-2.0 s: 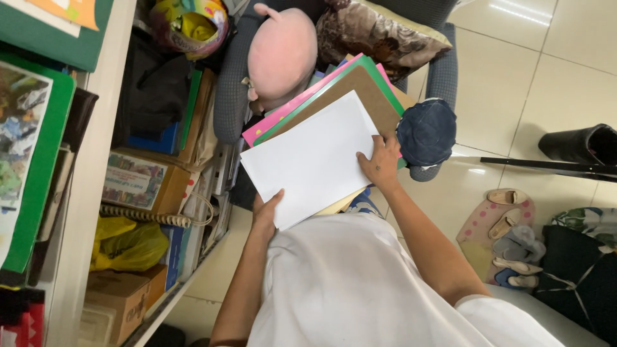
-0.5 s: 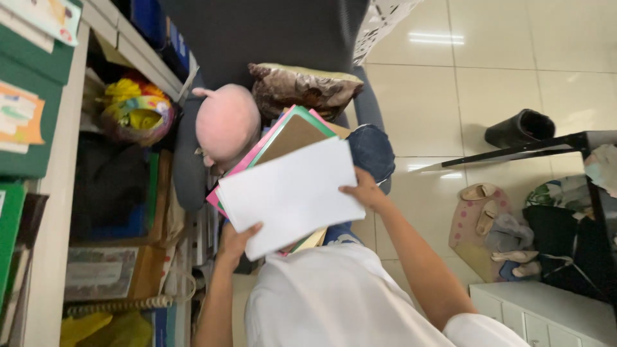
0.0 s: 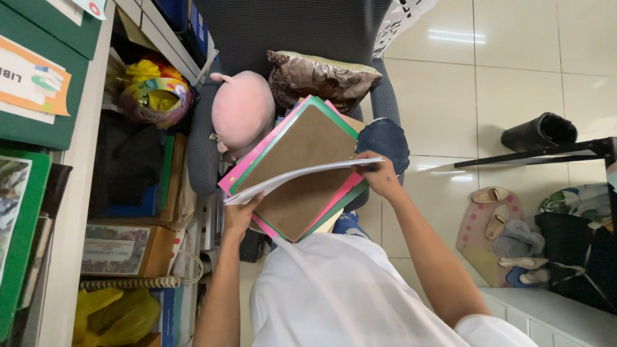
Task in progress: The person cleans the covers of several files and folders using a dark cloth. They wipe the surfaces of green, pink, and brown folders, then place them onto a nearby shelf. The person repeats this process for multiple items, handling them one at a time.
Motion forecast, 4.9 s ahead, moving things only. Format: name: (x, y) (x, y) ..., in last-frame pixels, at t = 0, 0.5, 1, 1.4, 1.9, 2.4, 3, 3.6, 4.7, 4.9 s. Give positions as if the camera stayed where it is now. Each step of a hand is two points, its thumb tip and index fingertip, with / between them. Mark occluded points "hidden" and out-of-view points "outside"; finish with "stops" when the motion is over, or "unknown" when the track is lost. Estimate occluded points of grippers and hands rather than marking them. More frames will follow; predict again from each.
stack of white paper: (304, 173) (304, 173) (304, 181) (276, 190) (132, 227) (126, 201) outside outside (21, 208) (21, 208)
left hand: (262, 196)/(256, 186) (262, 198)/(257, 189) (260, 202)/(263, 203) (224, 249)/(210, 254) outside outside outside (27, 334)/outside (288, 184)/(283, 170) (291, 181)/(263, 162)
right hand: (356, 170)/(354, 162) (361, 168)/(359, 160) (358, 175)/(360, 169) (330, 202)/(318, 187) (288, 204)/(282, 172) (235, 229)/(251, 190) (3, 257)/(4, 226) outside (356, 205)/(353, 207) (385, 182)/(394, 167)

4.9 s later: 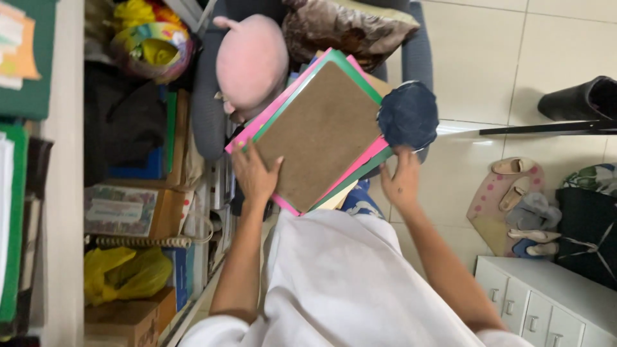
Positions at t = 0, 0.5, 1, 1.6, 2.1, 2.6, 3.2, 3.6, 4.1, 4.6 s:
dark blue cloth: (408, 116) (404, 103) (286, 171) (285, 163) (293, 162) (254, 151) (406, 86) (437, 145) (431, 136) (437, 143)
brown clipboard: (320, 137) (311, 128) (310, 121) (310, 117) (307, 117) (305, 130) (342, 166) (335, 169) (308, 158) (326, 140)
tan cardboard sheet: hidden hidden hidden hidden hidden hidden hidden (339, 167) (311, 156) (327, 145)
left hand: (284, 160)/(253, 138) (283, 184)/(270, 181) (266, 183)/(271, 179) (293, 182)/(270, 178) (290, 179)/(275, 163) (281, 192)/(267, 171) (253, 230)/(266, 204) (265, 184)/(255, 179) (231, 187)/(261, 165) (241, 183)/(227, 166)
right hand: (383, 165)/(394, 149) (405, 126)/(411, 97) (302, 190)/(287, 167) (308, 176)/(290, 162) (310, 175)/(305, 149) (277, 151)/(249, 144) (415, 99)/(415, 80) (452, 151)/(418, 127) (433, 136)/(432, 125) (411, 152)/(421, 140)

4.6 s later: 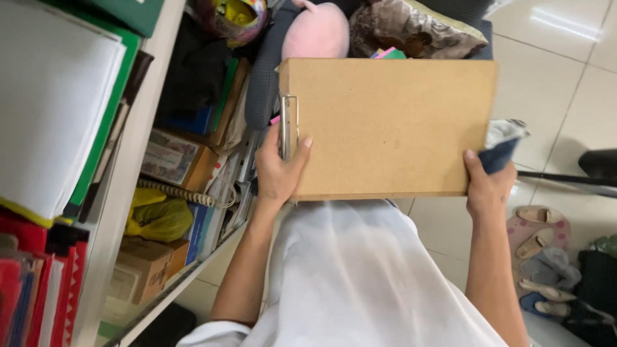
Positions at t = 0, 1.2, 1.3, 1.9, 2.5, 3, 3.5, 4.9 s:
dark blue cloth: (501, 145) (524, 140) (525, 139) (520, 128) (493, 132) (505, 139) (498, 142) (478, 142)
brown clipboard: (386, 130) (400, 122) (401, 122) (388, 118) (380, 119) (388, 125) (388, 123) (370, 140)
tan cardboard sheet: (390, 127) (405, 119) (406, 118) (401, 113) (386, 115) (393, 122) (393, 121) (379, 135)
left hand: (309, 140)/(299, 125) (286, 135)/(285, 120) (283, 135)/(286, 122) (275, 135)/(293, 126) (289, 138)/(291, 130) (306, 143)/(299, 134) (313, 149)/(287, 124) (313, 151)/(298, 132)
right hand: (469, 154)/(481, 146) (481, 148)/(504, 130) (482, 147)/(503, 130) (482, 138)/(499, 123) (464, 139)/(471, 125) (472, 147)/(481, 132) (467, 149)/(476, 135) (449, 154)/(459, 139)

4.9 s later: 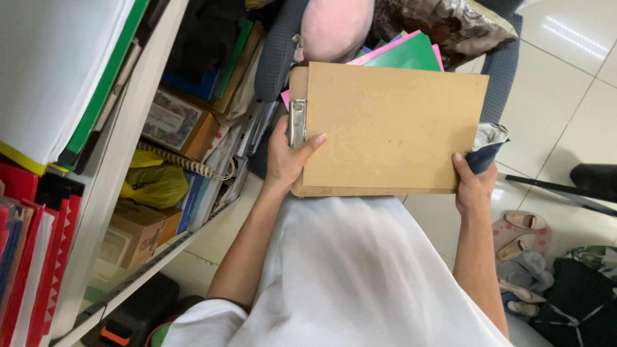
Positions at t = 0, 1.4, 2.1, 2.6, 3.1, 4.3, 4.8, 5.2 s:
dark blue cloth: (487, 147) (486, 141) (584, 186) (575, 192) (499, 142) (379, 63) (314, 156) (386, 155)
brown clipboard: (381, 132) (378, 130) (348, 135) (366, 133) hidden hidden (311, 118) (311, 118)
tan cardboard sheet: (390, 127) (392, 126) (498, 117) (506, 114) (383, 116) (345, 129) (328, 128) (335, 104)
left hand: (323, 136)/(308, 114) (289, 126)/(292, 138) (307, 128)/(298, 124) (318, 132)/(300, 112) (342, 110)/(343, 101) (297, 83)/(315, 70) (283, 72)/(298, 83) (307, 53)/(332, 61)
right hand: (456, 156)/(468, 141) (458, 148)/(464, 135) (556, 176)/(574, 174) (541, 182)/(553, 173) (473, 149)/(473, 136) (381, 90)/(387, 56) (299, 221)/(284, 165) (403, 169)/(397, 145)

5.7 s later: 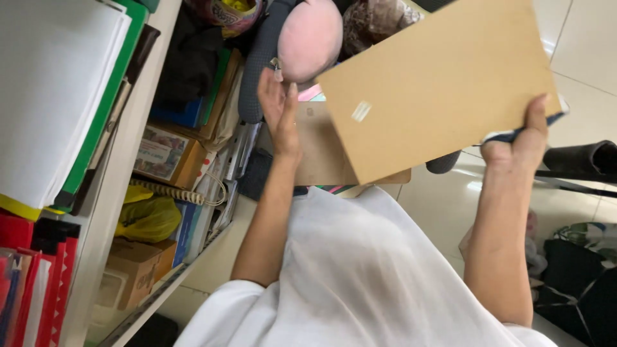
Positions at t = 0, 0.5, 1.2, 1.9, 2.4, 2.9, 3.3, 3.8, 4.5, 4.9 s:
dark blue cloth: (525, 128) (531, 119) (357, 79) (443, 72) (341, 134) (332, 140) (408, 120) (429, 164) (466, 163) (391, 128)
tan cardboard sheet: (443, 85) (374, 86) (373, 86) (386, 137) (386, 115) (393, 126) (344, 153) (326, 178) (382, 130) (402, 141)
left hand: (292, 90)/(262, 69) (307, 111)/(329, 101) (297, 115)/(331, 98) (309, 136)/(339, 125) (305, 119)/(341, 109) (299, 135)/(331, 125) (260, 142)/(295, 130) (249, 110)/(297, 76) (318, 118)/(348, 119) (344, 143)/(368, 141)
right hand: (544, 94)/(528, 81) (573, 128)/(556, 99) (335, 128)/(330, 85) (392, 73)/(414, 46) (374, 156)/(371, 157) (321, 147)/(328, 99) (408, 123)/(433, 88) (439, 163)/(427, 159) (475, 171)/(483, 151) (398, 134)/(411, 94)

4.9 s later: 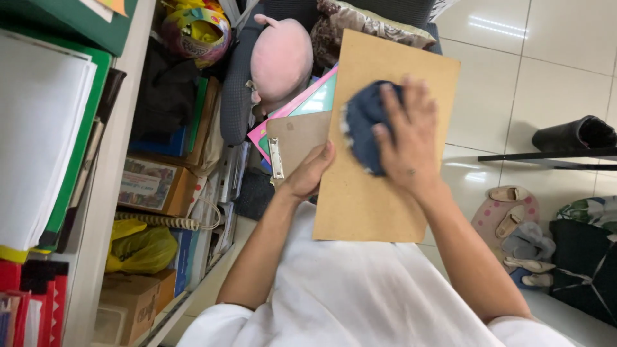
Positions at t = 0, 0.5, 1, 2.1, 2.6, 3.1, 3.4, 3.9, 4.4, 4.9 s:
dark blue cloth: (372, 127) (321, 199) (326, 205) (375, 141) (407, 174) (343, 104) (279, 113) (302, 156) (325, 162) (327, 168)
brown clipboard: (301, 143) (301, 143) (301, 143) hidden (282, 138) (323, 196) (279, 210) (289, 184) (303, 167) (312, 169)
tan cardboard sheet: (386, 138) (362, 137) (374, 131) (328, 164) (362, 94) (160, 81) (68, 169) outside outside outside
left hand: (330, 147)/(353, 142) (270, 137)/(324, 124) (273, 147)/(341, 142) (310, 227)/(317, 184) (302, 185)/(306, 162) (261, 230)/(272, 234) (220, 241)/(235, 248) (124, 229)/(148, 227) (40, 231)/(56, 221) (46, 235)/(73, 217)
right hand: (379, 132)/(386, 92) (323, 222)/(302, 191) (337, 228)/(316, 211) (373, 146)/(369, 133) (399, 187)/(397, 171) (347, 127)/(344, 119) (289, 135)/(284, 125) (309, 169)/(301, 155) (330, 171)/(324, 157) (332, 176)/(327, 161)

